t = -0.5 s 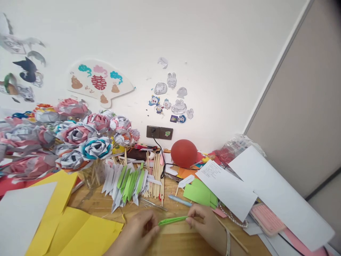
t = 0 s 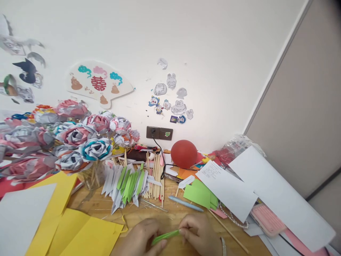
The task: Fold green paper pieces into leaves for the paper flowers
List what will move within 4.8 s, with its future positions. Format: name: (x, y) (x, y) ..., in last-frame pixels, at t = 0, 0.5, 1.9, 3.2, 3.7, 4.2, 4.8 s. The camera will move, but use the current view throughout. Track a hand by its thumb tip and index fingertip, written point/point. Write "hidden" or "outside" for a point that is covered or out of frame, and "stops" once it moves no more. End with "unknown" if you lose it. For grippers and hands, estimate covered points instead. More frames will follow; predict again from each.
folded green paper leaf: (166, 236) (175, 239) (167, 234) (167, 232) (123, 180) stops
green paper piece: (198, 193) (198, 193) (198, 193) (198, 193) (198, 193) (198, 190) (201, 187)
right hand: (178, 229)/(179, 239) (170, 242)/(169, 246) (177, 232)/(177, 241) (180, 230)/(179, 252) (178, 224)/(173, 230) (198, 203)/(193, 197) (200, 196)/(193, 193)

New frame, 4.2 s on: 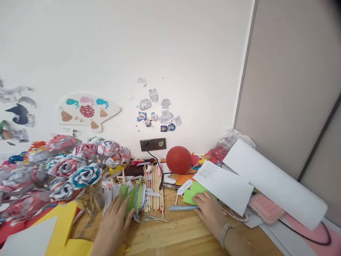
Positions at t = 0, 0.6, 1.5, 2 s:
green paper piece: (196, 193) (198, 190) (167, 243) (171, 239)
right hand: (198, 207)/(192, 202) (198, 200)/(191, 198) (173, 242)/(169, 242) (172, 244)/(172, 239)

